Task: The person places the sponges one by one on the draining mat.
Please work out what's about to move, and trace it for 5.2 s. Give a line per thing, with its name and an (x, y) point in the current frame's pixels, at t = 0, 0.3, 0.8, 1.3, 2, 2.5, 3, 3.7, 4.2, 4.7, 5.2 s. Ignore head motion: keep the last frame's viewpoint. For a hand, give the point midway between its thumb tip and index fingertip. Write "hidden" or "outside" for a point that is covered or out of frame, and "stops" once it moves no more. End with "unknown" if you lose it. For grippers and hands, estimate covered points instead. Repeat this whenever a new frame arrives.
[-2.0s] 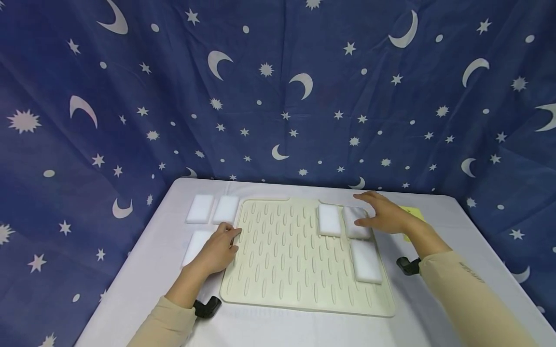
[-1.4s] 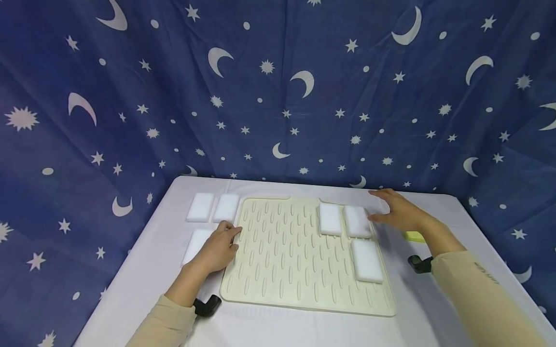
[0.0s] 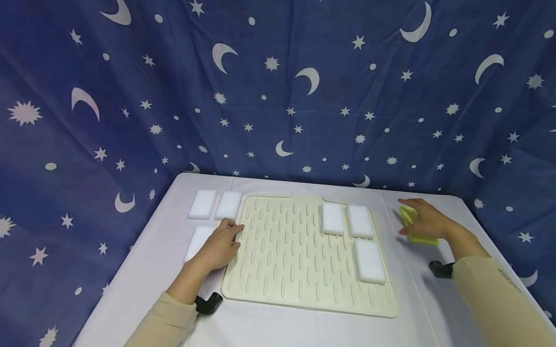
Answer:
yellow sponge: (420, 226) (420, 226) (420, 226) (420, 226) (420, 226) (420, 226) (416, 224) (416, 226) (414, 227) (408, 224) (401, 222)
right hand: (396, 216) (400, 218) (405, 222) (409, 223) (409, 224) (408, 224) (408, 224) (408, 224) (404, 223) (398, 220) (392, 219)

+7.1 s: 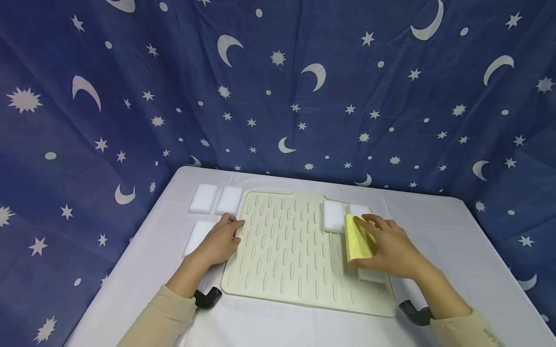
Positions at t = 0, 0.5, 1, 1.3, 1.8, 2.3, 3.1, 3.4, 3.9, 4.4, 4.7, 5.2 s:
yellow sponge: (361, 240) (352, 245) (342, 252) (340, 255) stops
right hand: (351, 239) (340, 245) (332, 252) (329, 255) (327, 257) (326, 257) (326, 258) (326, 258) (327, 258) (331, 247) (339, 239) (359, 229)

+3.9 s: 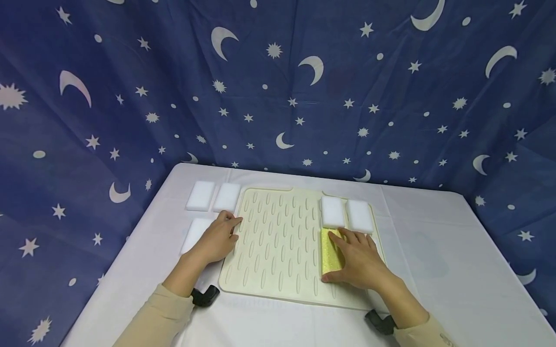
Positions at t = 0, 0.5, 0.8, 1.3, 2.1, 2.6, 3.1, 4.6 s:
right hand: (325, 255) (330, 244) (338, 236) (357, 226) (379, 226) (382, 228) (376, 237) (374, 241)

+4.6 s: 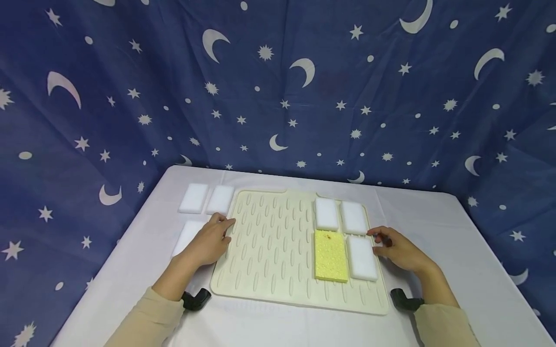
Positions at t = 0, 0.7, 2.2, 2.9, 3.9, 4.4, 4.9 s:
white sponge: (188, 239) (188, 239) (188, 239) (188, 239) (191, 239) (199, 237) (210, 233)
left hand: (231, 228) (228, 227) (209, 240) (204, 243) (203, 241) (210, 237) (221, 235)

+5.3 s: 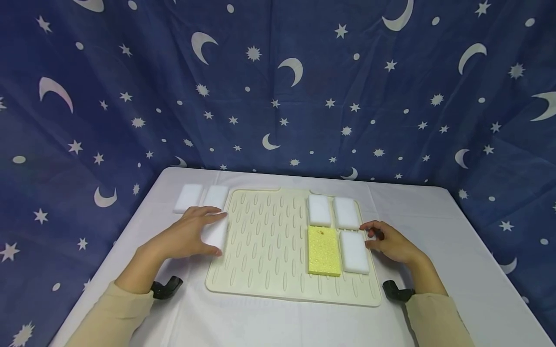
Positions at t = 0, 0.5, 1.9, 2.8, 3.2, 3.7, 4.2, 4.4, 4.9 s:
white sponge: (213, 233) (225, 233) (257, 239) (272, 243) (276, 245) (281, 246) stops
left hand: (223, 233) (235, 233) (267, 239) (284, 243) (289, 244) (294, 246) stops

